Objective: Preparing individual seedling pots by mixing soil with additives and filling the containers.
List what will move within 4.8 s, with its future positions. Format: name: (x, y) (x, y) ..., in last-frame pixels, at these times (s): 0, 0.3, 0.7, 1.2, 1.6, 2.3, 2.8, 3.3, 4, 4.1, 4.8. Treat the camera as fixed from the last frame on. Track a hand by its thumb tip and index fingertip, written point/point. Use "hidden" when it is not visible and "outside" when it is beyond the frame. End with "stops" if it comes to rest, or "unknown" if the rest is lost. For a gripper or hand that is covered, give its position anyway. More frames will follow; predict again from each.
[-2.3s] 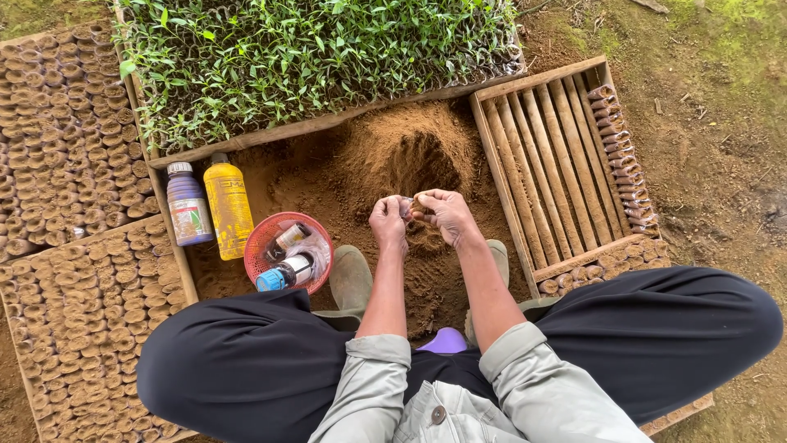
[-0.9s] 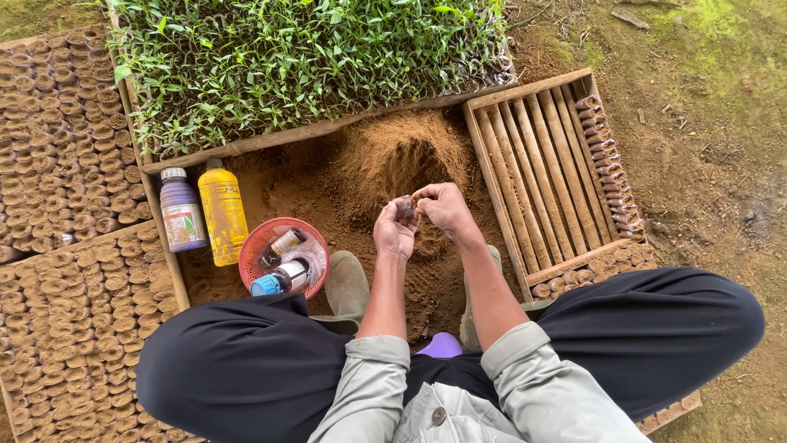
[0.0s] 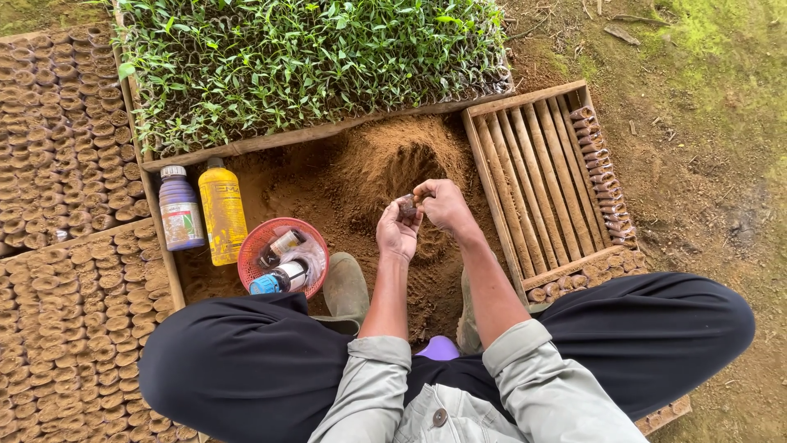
right hand: (424, 209)/(413, 196) (422, 208)/(411, 193) (419, 203)/(415, 194) (420, 206)/(419, 205) (429, 200)/(428, 193) (426, 251)/(427, 247) (440, 202)/(437, 197) (422, 199)/(417, 195) (420, 201)/(413, 192) (418, 201)/(413, 191) (417, 208)/(416, 205)

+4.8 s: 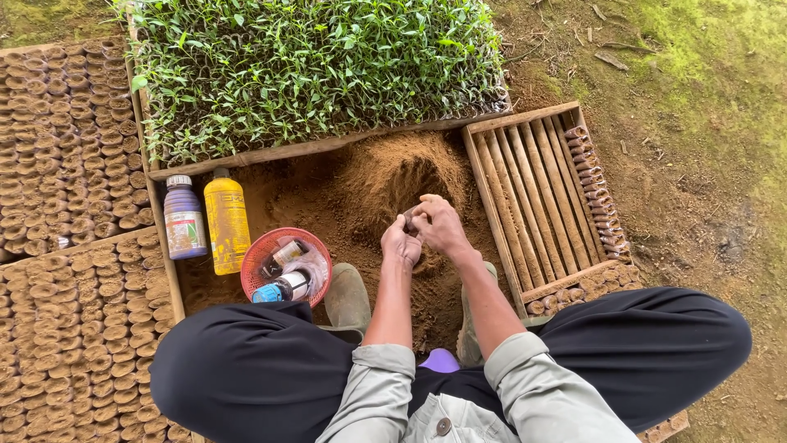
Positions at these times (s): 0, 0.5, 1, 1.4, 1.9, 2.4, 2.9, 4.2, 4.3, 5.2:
left hand: (398, 213)/(407, 214) (393, 212)/(407, 207) (387, 209)/(401, 204) (386, 209)/(400, 205) (386, 208)/(398, 205) (386, 209)/(400, 204) (388, 209)/(401, 205) (389, 205)/(407, 197) (393, 203)/(411, 195) (390, 207)/(406, 199)
right hand: (415, 220)/(415, 217) (424, 247)/(437, 227) (425, 248)/(424, 243) (438, 199)/(434, 198) (416, 202)/(412, 199) (420, 206)/(411, 200) (422, 210)/(408, 203) (432, 229)/(436, 219) (428, 242)/(435, 229) (442, 196)/(438, 193)

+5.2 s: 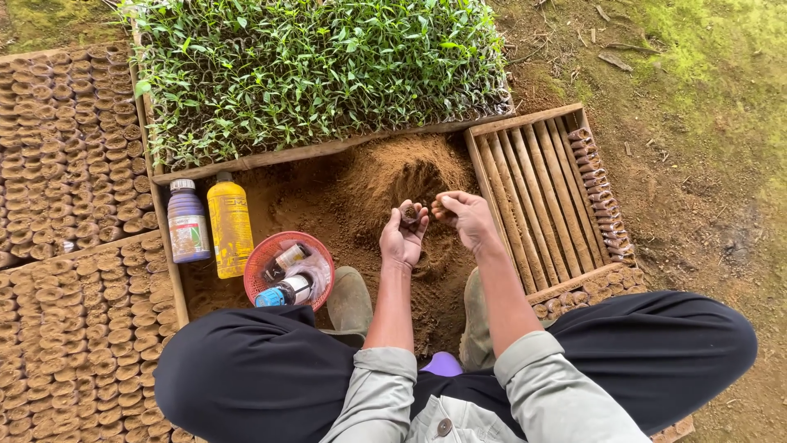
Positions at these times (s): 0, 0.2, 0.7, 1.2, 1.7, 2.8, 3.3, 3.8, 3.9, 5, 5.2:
small soil-filled plastic seedling bag: (409, 215) (410, 215) (409, 218) (406, 215) (410, 218) (411, 217) (411, 214) (412, 217) (413, 218) (432, 225) (438, 226)
left hand: (391, 208)/(407, 200) (391, 206)/(406, 200) (392, 207)/(407, 202) (387, 209)/(402, 207) (392, 205)/(407, 204) (395, 209)/(405, 208) (395, 208)/(406, 205) (398, 210)/(408, 206) (398, 209)/(408, 206) (416, 212)/(429, 215) (420, 212)/(437, 216)
right hand: (443, 197)/(440, 194) (423, 201)/(418, 196) (419, 211)/(407, 207) (415, 208)/(415, 200) (410, 211)/(410, 202) (416, 215)/(410, 210) (424, 256)/(420, 241) (443, 211)/(441, 204) (438, 209)/(434, 203) (439, 215)/(440, 210) (446, 219)/(448, 211)

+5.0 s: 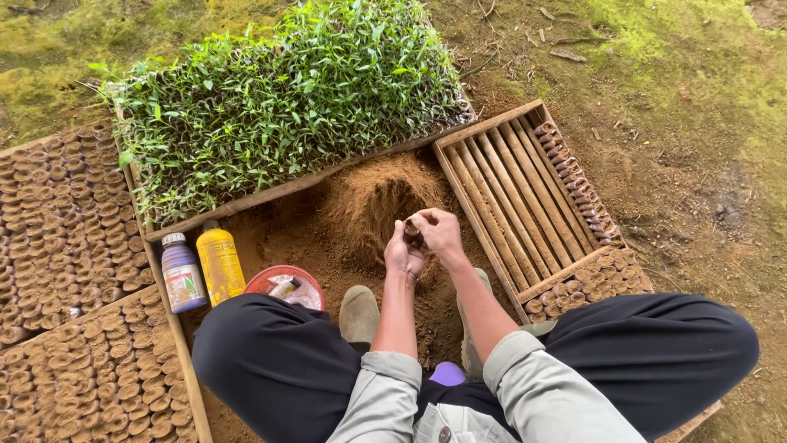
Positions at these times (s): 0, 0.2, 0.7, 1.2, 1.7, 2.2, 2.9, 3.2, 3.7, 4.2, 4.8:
small soil-filled plastic seedling bag: (411, 230) (417, 230) (441, 240) (498, 237) (568, 151) (553, 133) (538, 121) (538, 121) (538, 121) (538, 121) hidden
left hand: (395, 220)/(408, 221) (399, 220)/(416, 221) (425, 223)/(435, 228) (485, 226)/(488, 231) (537, 180)/(526, 176) (530, 165)/(519, 158) (467, 195)/(470, 192) (403, 225)/(402, 231) (368, 251)/(365, 247) (309, 277)/(315, 277) (268, 299)/(276, 299)
right hand: (414, 218)/(414, 214) (421, 222)/(422, 213) (445, 228)/(438, 225) (505, 231)/(499, 227) (563, 153)/(559, 149) (557, 135)/(553, 133) (512, 167)/(508, 169) (422, 220)/(420, 216) (382, 223)/(386, 235) (327, 249)/(329, 248) (259, 273)/(274, 269)

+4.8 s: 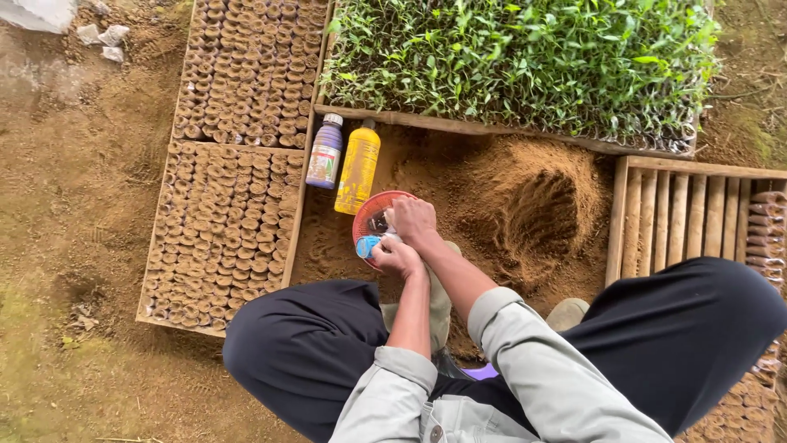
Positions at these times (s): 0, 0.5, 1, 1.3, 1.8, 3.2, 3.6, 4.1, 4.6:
small empty clear plastic seedling bag: hidden hidden hidden hidden hidden (511, 224) (529, 241) (527, 257) (522, 253)
left hand: (384, 239)/(390, 242) (392, 234)/(397, 234) (387, 236)/(391, 237) (386, 235)/(391, 235) (393, 233)/(394, 233) (486, 231)/(486, 230) (512, 234)/(517, 237) (520, 239)/(524, 246) (508, 237)/(514, 244)
right hand: (387, 212)/(400, 214) (408, 209)/(409, 214) (403, 205)/(402, 203) (401, 196)/(401, 200) (397, 198)/(404, 202) (518, 232)/(519, 233) (532, 249)/(538, 250) (548, 246)/(547, 243) (537, 259)/(537, 249)

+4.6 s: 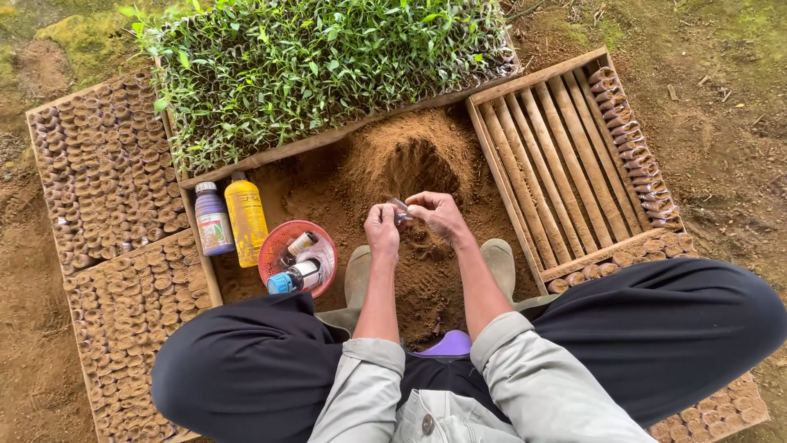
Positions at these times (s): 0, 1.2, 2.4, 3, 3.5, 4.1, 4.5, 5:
small empty clear plastic seedling bag: (400, 210) (404, 212) (411, 204) (416, 202) (408, 205) (410, 208) (407, 205) (409, 201)
left hand: (385, 204)/(393, 206) (393, 205)/(398, 208) (409, 207)/(410, 208) (416, 207)/(416, 207) (402, 200)/(406, 200) (397, 199)/(405, 205) (392, 192)/(403, 202) (394, 185)/(405, 196)

